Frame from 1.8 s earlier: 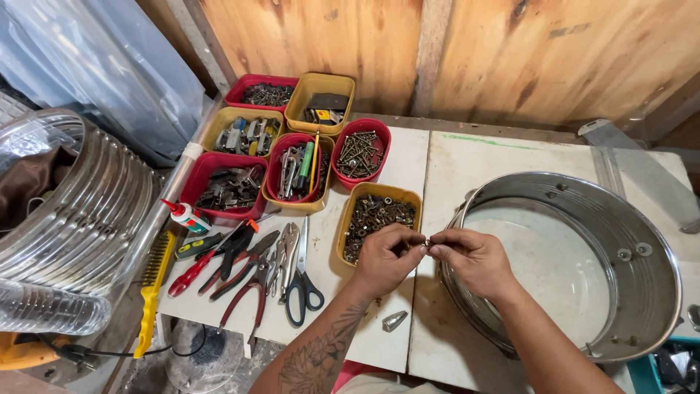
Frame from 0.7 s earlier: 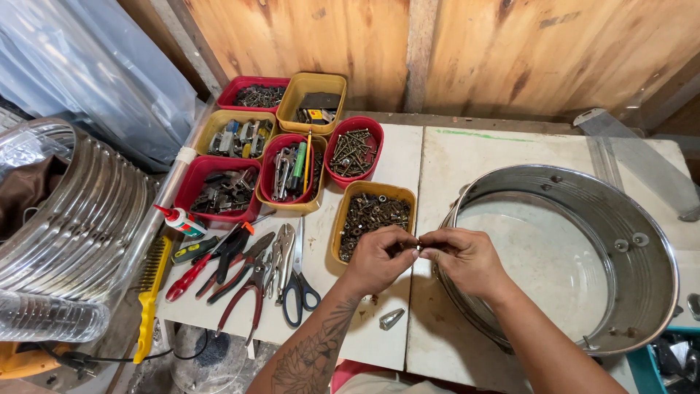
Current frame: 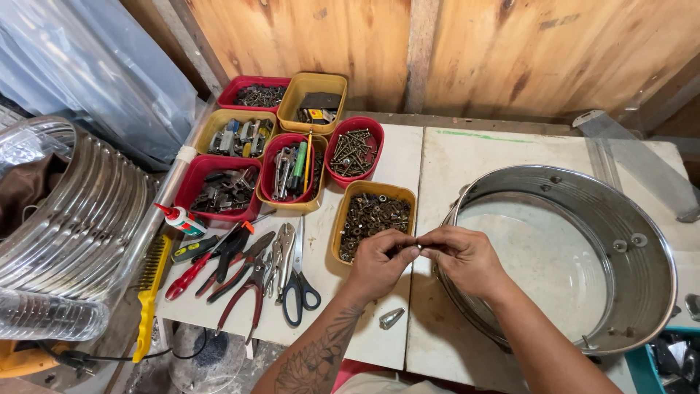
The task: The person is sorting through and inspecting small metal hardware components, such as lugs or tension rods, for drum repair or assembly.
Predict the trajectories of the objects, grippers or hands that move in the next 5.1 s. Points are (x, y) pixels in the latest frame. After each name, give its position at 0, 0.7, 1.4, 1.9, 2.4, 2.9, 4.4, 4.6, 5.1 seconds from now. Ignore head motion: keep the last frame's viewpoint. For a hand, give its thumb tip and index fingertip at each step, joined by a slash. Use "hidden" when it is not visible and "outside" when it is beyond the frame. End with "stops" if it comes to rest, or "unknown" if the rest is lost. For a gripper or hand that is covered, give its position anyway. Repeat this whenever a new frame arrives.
small dark screw: (419, 246) (432, 232) (436, 228) (430, 234) (438, 232) (448, 229) (419, 266) (418, 268) (418, 274)
small metal washer: hidden hidden hidden hidden (421, 232) (406, 242) (415, 271) hidden hidden
left hand: (419, 249)/(418, 243) (380, 222)/(381, 215) (403, 240)/(397, 237) (396, 235)/(391, 234) (422, 239)/(419, 223) (398, 240)/(403, 234) (416, 277)/(415, 264) (413, 279)/(416, 268) (410, 286)/(415, 281)
right hand: (422, 251)/(418, 243) (435, 238)/(432, 227) (441, 234)/(438, 224) (434, 240)/(431, 227) (441, 238)/(439, 224) (450, 234)/(447, 219) (421, 274)/(415, 258) (418, 278)/(415, 263) (416, 284)/(414, 273)

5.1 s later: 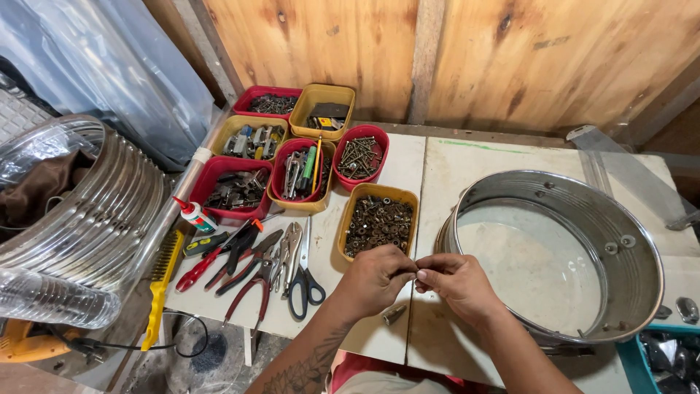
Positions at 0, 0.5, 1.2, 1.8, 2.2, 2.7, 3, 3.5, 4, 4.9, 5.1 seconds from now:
small dark screw: (420, 266) (419, 272) (416, 281) (415, 281) (409, 274) (399, 275) (397, 276) (395, 277) (397, 281) hidden hidden
small metal washer: hidden hidden hidden hidden (403, 276) hidden hidden hidden (386, 280) hidden hidden
left hand: (413, 273)/(418, 269) (413, 278)/(413, 270) (385, 273)/(399, 271) (390, 270)/(401, 272) (402, 283)/(404, 269) (394, 271)/(388, 272) (390, 283)/(386, 280) (382, 281)/(384, 278) (381, 289)/(381, 277) (396, 287)/(394, 281) (394, 286)/(396, 281)
right hand: (418, 276)/(416, 266) (426, 275)/(418, 267) (424, 286)/(414, 275) (422, 286)/(413, 275) (413, 280)/(409, 269) (400, 268)/(400, 260) (397, 277)/(395, 270) (399, 278)/(398, 272) (404, 283)/(398, 273) (402, 292)/(396, 280) (404, 291)/(397, 280)

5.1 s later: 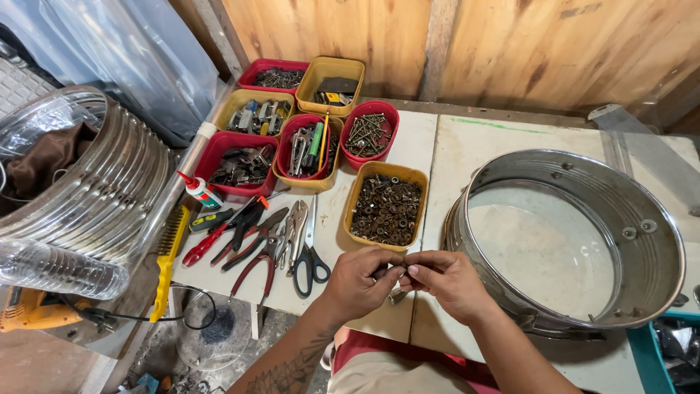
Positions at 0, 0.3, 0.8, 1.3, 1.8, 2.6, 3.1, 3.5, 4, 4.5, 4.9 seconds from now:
small dark screw: hidden hidden hidden (400, 270) (402, 265) (412, 266) (408, 274) (412, 281) (419, 291) (419, 288) (409, 281)
left hand: (401, 265)/(404, 260) (404, 265)/(404, 259) (398, 268)/(395, 259) (396, 271)/(393, 270) (391, 265)/(397, 259) (386, 261)/(388, 262) (406, 278)/(404, 279) (401, 287)/(404, 295) (414, 292)/(413, 304) (415, 289)/(415, 299) (411, 289)/(408, 293)
right hand: (411, 271)/(404, 260) (410, 272)/(404, 260) (405, 268)/(399, 260) (411, 272)/(406, 273) (402, 272)/(404, 274) (415, 268)/(410, 276) (407, 278)/(407, 283) (410, 290)/(418, 302) (424, 290)/(436, 305) (424, 293)/(439, 303) (413, 282)/(419, 302)

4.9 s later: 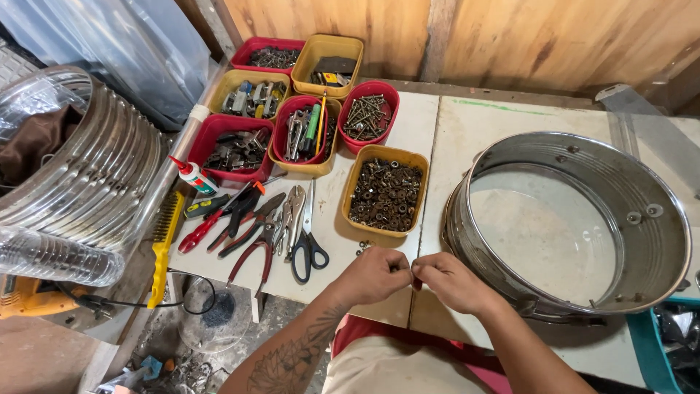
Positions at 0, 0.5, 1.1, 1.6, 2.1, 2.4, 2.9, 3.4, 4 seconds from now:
chrome drum lug: (396, 281) (396, 281) (396, 281) (398, 279) (421, 251) (423, 256) (430, 258) (426, 259) (423, 258)
small dark screw: (409, 267) (399, 259) (388, 251) (388, 251) (388, 251) (388, 251) (388, 251) hidden hidden
small metal screw: hidden hidden hidden hidden (381, 261) (387, 263) (400, 266) (416, 271) (414, 271)
left hand: (411, 275)/(408, 280) (379, 281)/(370, 282) (377, 280)/(367, 275) (381, 276)/(374, 273) (354, 273)/(365, 263) (382, 277)/(380, 271) (391, 269)/(398, 264) (414, 273)/(418, 265) (411, 272)/(414, 268)
right hand: (414, 268)/(419, 289) (396, 268)/(407, 284) (400, 262)/(409, 267) (393, 288)/(396, 273) (410, 261)/(414, 258) (427, 247)/(425, 254) (438, 252)/(434, 263) (436, 254)/(429, 252) (430, 257)/(424, 254)

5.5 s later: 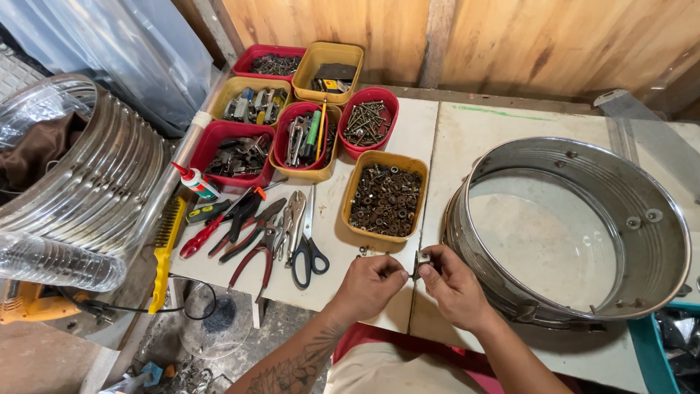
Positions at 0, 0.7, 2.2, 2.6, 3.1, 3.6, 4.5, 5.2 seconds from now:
chrome drum lug: (421, 263) (423, 262) (425, 259) (425, 260) (426, 262) (426, 264) (420, 278) (422, 289)
left hand: (406, 273)/(405, 279) (406, 272)/(405, 282) (408, 271)/(409, 262) (412, 271)/(409, 279) (411, 270)/(408, 283) (408, 271)/(408, 277) (416, 296)/(415, 297) (413, 274)/(412, 285)
right hand: (422, 269)/(419, 261) (428, 268)/(424, 258) (432, 263)/(426, 256) (430, 266)/(425, 258) (429, 269)/(425, 258) (428, 273)/(425, 262) (424, 271)/(426, 281) (420, 298)/(429, 310)

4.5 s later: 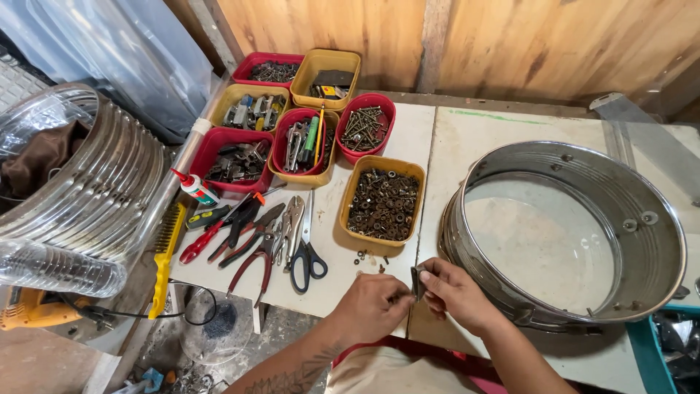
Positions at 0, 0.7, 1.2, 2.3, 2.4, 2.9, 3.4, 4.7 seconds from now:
chrome drum lug: (417, 281) (419, 292) (426, 294) (433, 280) (431, 283) (428, 285) (433, 289) (417, 305)
left hand: (412, 298)/(412, 299) (410, 277)/(409, 288) (410, 282)/(408, 279) (417, 292)/(418, 299) (425, 301)/(420, 309) (418, 309)/(410, 310) (418, 297)/(411, 304) (405, 305)/(397, 332)
right hand: (421, 274)/(423, 284) (417, 301)/(427, 313) (432, 284)/(435, 320) (434, 285)/(421, 288) (438, 283)/(425, 294) (437, 284)/(420, 293) (432, 300)/(419, 287) (415, 310)/(410, 316)

